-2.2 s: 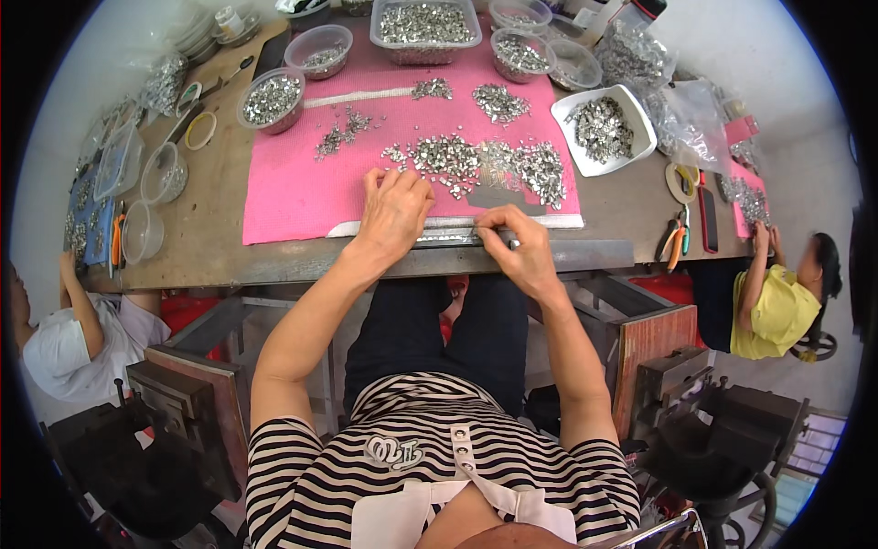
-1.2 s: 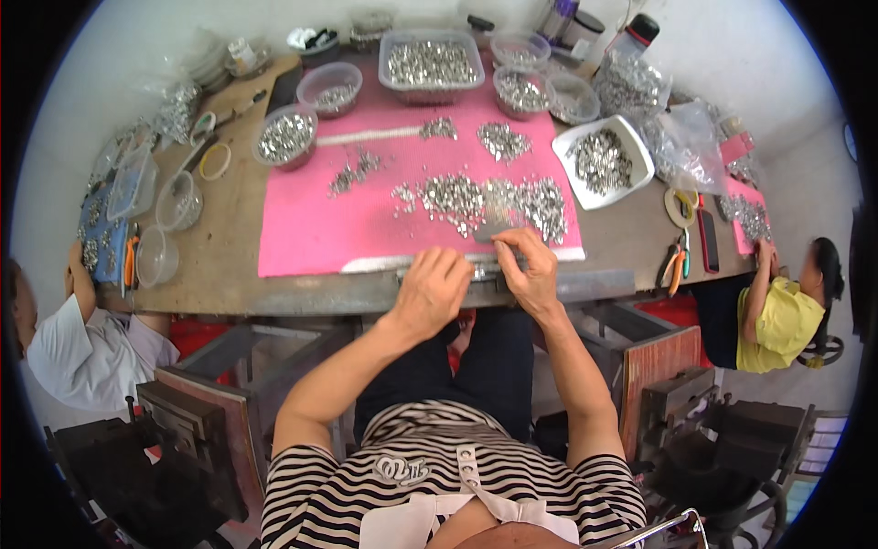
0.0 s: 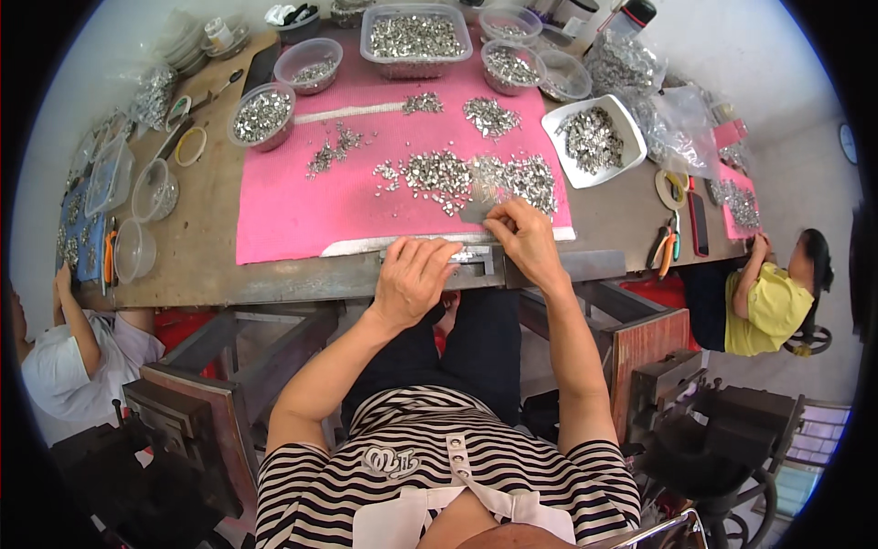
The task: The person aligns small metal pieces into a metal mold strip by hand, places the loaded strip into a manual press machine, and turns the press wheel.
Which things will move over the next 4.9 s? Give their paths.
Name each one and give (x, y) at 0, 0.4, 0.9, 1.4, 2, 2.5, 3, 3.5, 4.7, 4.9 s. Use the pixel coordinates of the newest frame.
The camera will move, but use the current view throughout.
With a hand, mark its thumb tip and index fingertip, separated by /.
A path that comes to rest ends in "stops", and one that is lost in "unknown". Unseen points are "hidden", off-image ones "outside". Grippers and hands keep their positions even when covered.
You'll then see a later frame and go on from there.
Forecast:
left hand: (451, 266)/(454, 243) (451, 265)/(453, 242) (450, 266)/(454, 249) (451, 264)/(453, 245) (450, 264)/(453, 245) (449, 269)/(452, 248) (449, 264)/(453, 243) (446, 256)/(446, 241) (466, 153)/(463, 150) (462, 156)/(462, 150)
right hand: (487, 225)/(491, 222) (488, 227)/(489, 220) (499, 227)/(501, 223) (475, 250)/(477, 245) (470, 267)/(471, 252) (509, 149)/(508, 140) (496, 149)/(501, 148) (496, 149)/(499, 146) (507, 201)/(515, 201) (499, 231)/(507, 230)

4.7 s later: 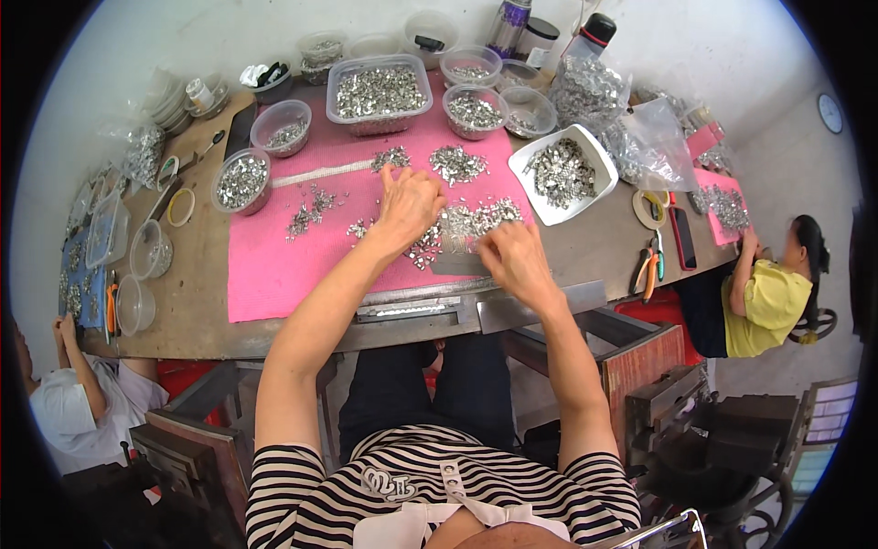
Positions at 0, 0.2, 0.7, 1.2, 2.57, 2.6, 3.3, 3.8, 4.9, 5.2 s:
metal mold strip: (406, 312) (406, 312) (406, 312) (406, 312) (425, 307) stops
left hand: (440, 201)/(437, 197) (436, 204)/(437, 198) (440, 200)/(441, 195) (427, 274)/(422, 271) (428, 306)/(427, 302) (428, 306)/(427, 301) (426, 312)/(427, 291) (456, 259)/(455, 250) (449, 251)/(448, 243) (419, 267)/(417, 260)
right hand: (482, 245)/(489, 245) (476, 275)/(483, 274) (476, 277)/(478, 273) (483, 282)/(486, 278) (454, 301)/(456, 295) (453, 303)/(455, 297) (472, 255)/(466, 250) (485, 267)/(481, 260) (486, 266)/(483, 259) (461, 252)/(468, 248)

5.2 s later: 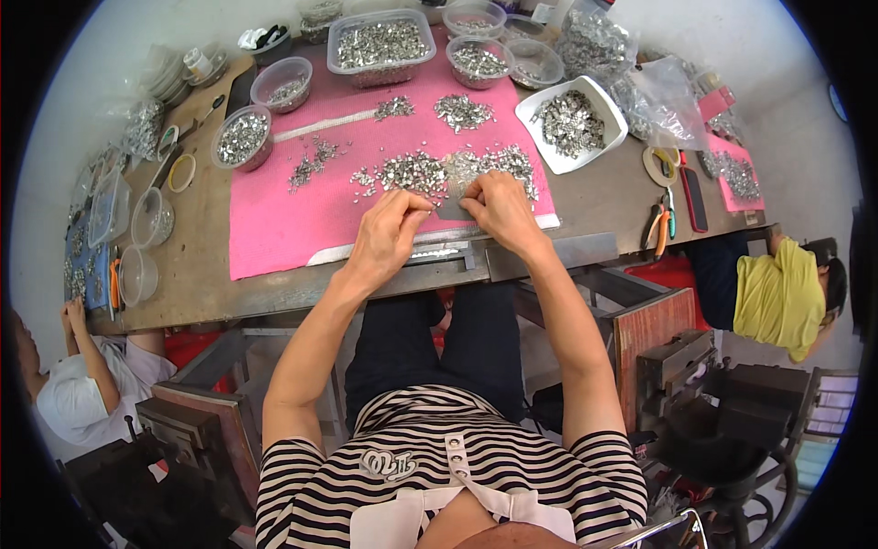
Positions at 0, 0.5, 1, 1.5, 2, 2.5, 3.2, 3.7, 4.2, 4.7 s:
metal mold strip: (427, 255) (425, 255) (425, 256) (426, 257) (421, 256) (428, 256) (416, 256) (420, 252) (643, 343) (668, 373)
left hand: (422, 215)/(421, 208) (435, 248)/(433, 245) (441, 254)/(440, 247) (431, 263)/(434, 242) (430, 263)/(431, 239) (396, 227)/(399, 206) (324, 171)/(320, 159) (375, 267)/(365, 245) (613, 304)/(628, 291) (682, 346)/(692, 346)
right hand: (466, 201)/(474, 197) (474, 200)/(477, 192) (479, 231)/(480, 227) (454, 248)/(457, 245) (449, 252)/(450, 245) (465, 250)/(463, 238) (469, 250)/(468, 235) (469, 279)/(475, 241) (632, 388)/(659, 377) (640, 377)/(653, 397)

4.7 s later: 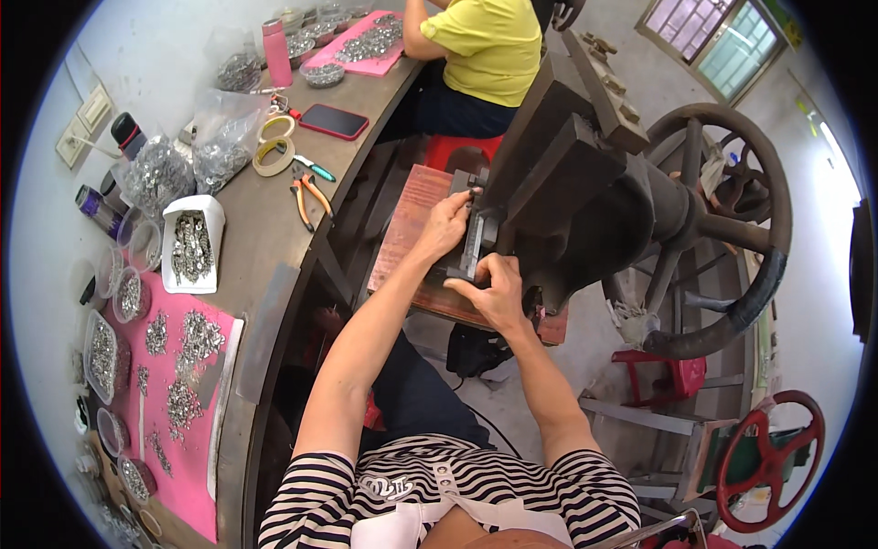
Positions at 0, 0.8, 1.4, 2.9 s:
left hand: (464, 207)/(474, 191) (483, 287)/(468, 223) (495, 271)/(482, 212) (469, 261)/(467, 241)
right hand: (450, 286)/(484, 278) (736, 283)/(743, 288) (711, 311)/(724, 310) (744, 226)/(758, 203)

